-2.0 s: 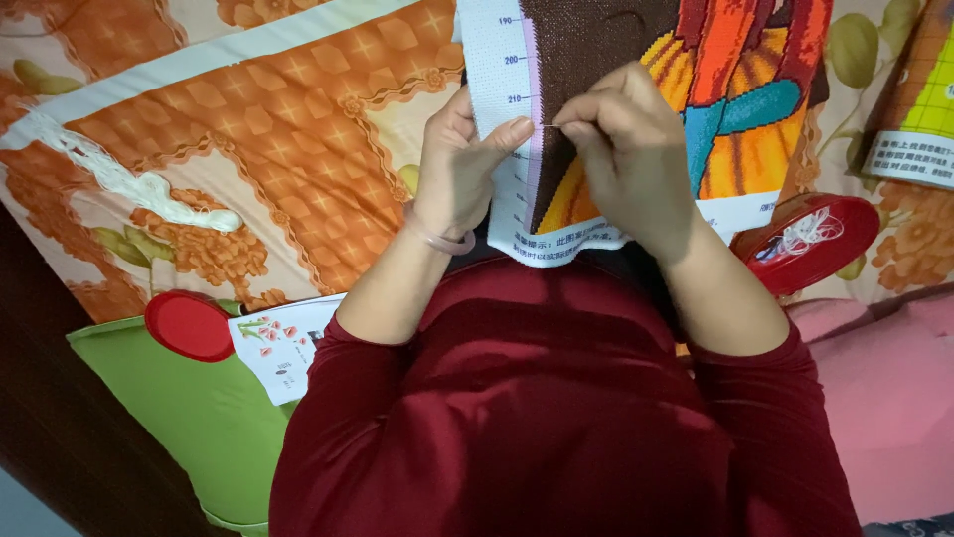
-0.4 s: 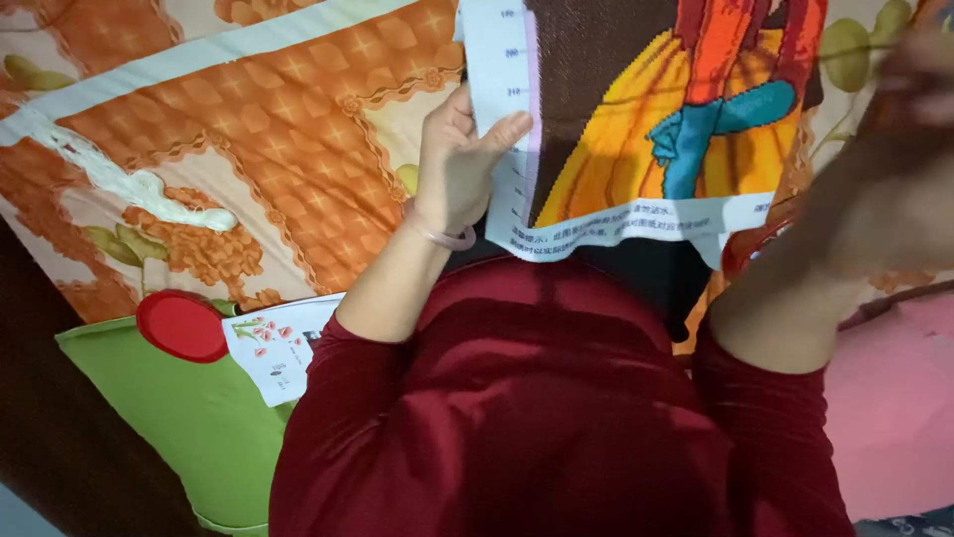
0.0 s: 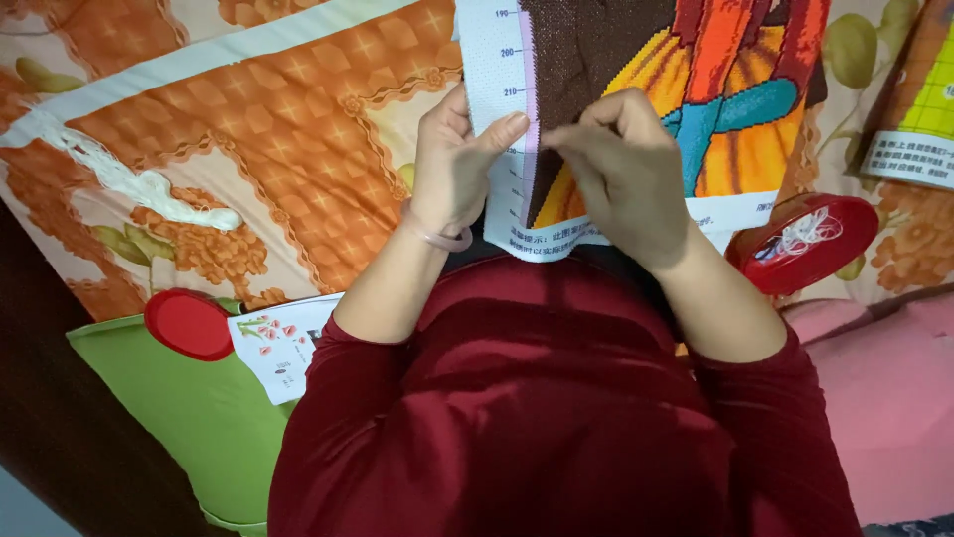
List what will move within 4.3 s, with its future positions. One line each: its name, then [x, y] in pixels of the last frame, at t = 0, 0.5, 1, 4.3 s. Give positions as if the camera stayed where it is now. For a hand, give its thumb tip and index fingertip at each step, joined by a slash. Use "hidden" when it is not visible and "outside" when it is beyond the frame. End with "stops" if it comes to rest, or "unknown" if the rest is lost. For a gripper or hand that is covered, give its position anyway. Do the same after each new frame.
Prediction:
right hand: [565, 138]/[548, 134] [570, 126]/[548, 120] [568, 118]/[560, 121] outside

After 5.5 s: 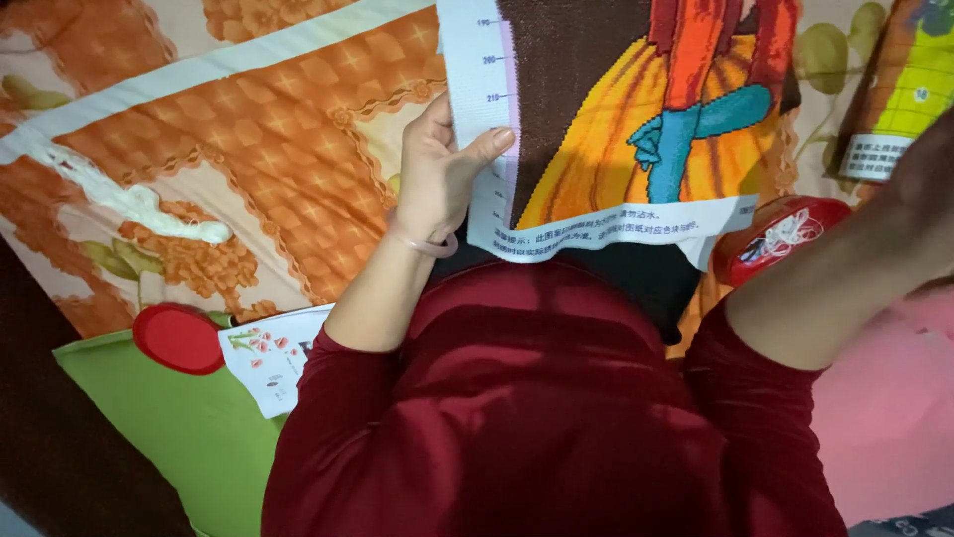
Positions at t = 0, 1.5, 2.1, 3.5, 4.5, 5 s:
left hand: [511, 134]/[495, 93] [515, 139]/[501, 100] [520, 135]/[510, 95] [517, 130]/[505, 88] [523, 140]/[511, 102] [525, 139]/[516, 100]
right hand: [908, 61]/[914, 67] [555, 135]/[536, 132] [565, 128]/[551, 130] [727, 124]/[729, 117] [566, 141]/[545, 137] [569, 134]/[554, 136]

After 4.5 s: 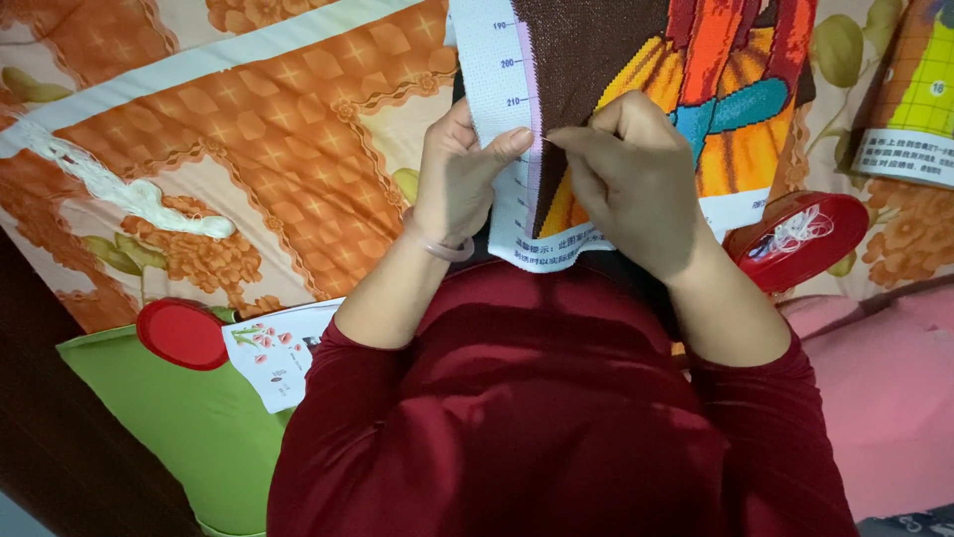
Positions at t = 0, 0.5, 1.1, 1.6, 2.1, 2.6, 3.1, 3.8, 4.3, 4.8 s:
left hand: [530, 137]/[518, 98] [533, 137]/[523, 96] [536, 140]/[529, 105] [512, 121]/[500, 80] [515, 134]/[502, 92] [520, 138]/[508, 95] [526, 137]/[517, 99] [534, 140]/[526, 101] [535, 138]/[529, 103] [516, 122]/[502, 75]
right hand: [575, 138]/[553, 134] [577, 131]/[563, 134] [547, 137]/[540, 140] [879, 116]/[830, 120] [567, 134]/[543, 128] [566, 139]/[541, 133] [570, 131]/[556, 131] [577, 133]/[564, 138] [551, 142]/[535, 134] unknown

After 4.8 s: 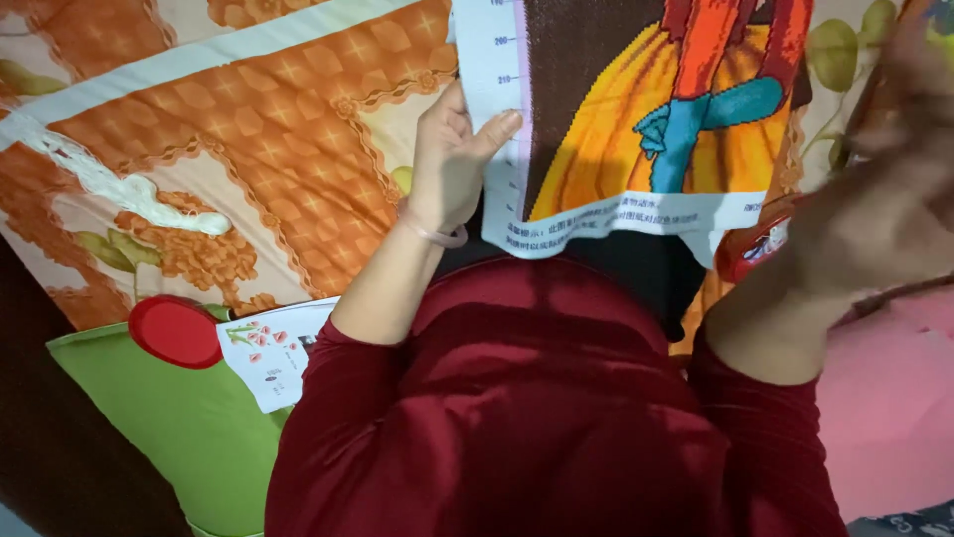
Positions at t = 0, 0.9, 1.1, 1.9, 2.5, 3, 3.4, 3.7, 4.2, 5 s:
cross-stitch canvas with colorful figure: [626, 100] [627, 111] [627, 112] [628, 117] [639, 114] [626, 103] stops
sewing needle with brown thread: [537, 135] [542, 136] [541, 137] [547, 143] [649, 123] [610, 132] [587, 137] [572, 141] [532, 127] [544, 132]
left hand: [519, 121]/[506, 75] [522, 137]/[513, 97] [524, 137]/[514, 99] [531, 139]/[522, 104] [527, 137]/[512, 124] [519, 124]/[508, 79] [519, 139]/[511, 94] [506, 129]/[503, 94] [508, 126]/[502, 83] [525, 130]/[515, 89]

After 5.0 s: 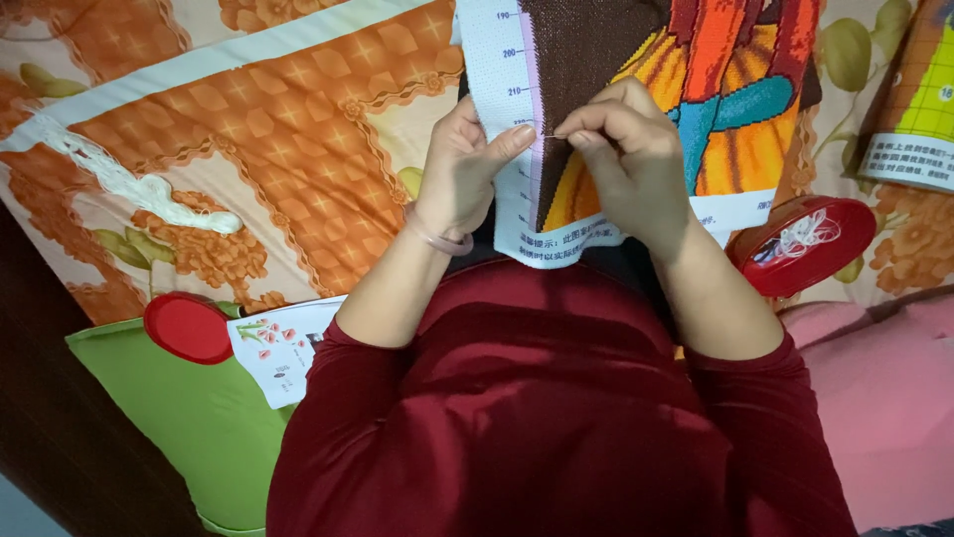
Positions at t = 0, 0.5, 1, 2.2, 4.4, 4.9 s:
sewing needle with brown thread: [550, 136] [551, 138] [524, 127] hidden hidden [533, 131]
left hand: [532, 134]/[522, 93] [534, 136]/[526, 95] [528, 145]/[520, 116] [492, 131]/[481, 97] [516, 132]/[515, 101] [514, 130]/[500, 91]
right hand: [575, 128]/[562, 130] [571, 133]/[564, 135] [550, 149]/[539, 122] [908, 154]/[937, 206] [885, 126]/[875, 115] [559, 131]/[540, 126]

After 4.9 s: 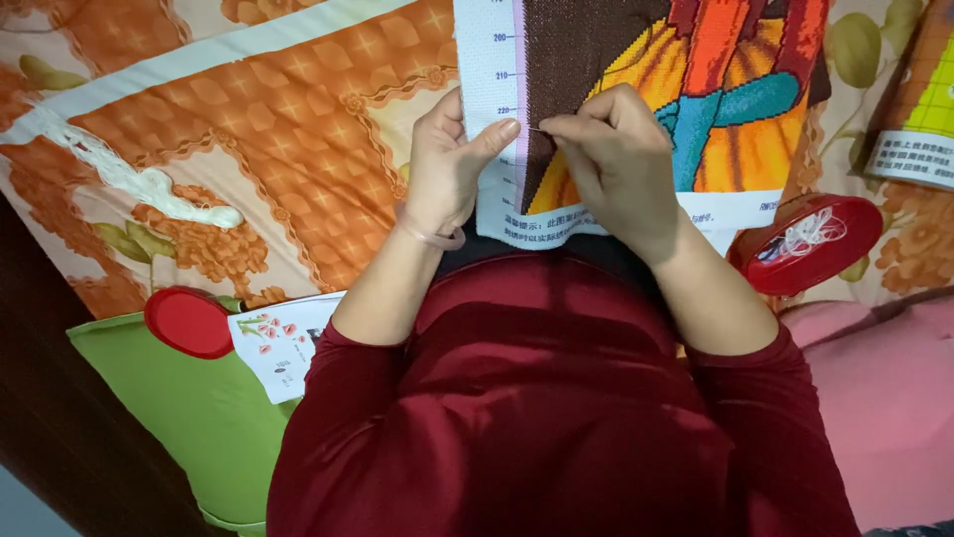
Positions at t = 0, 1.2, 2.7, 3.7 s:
left hand: [517, 126]/[504, 86] [531, 131]/[523, 94] [525, 116]/[518, 78] [527, 130]/[518, 89]

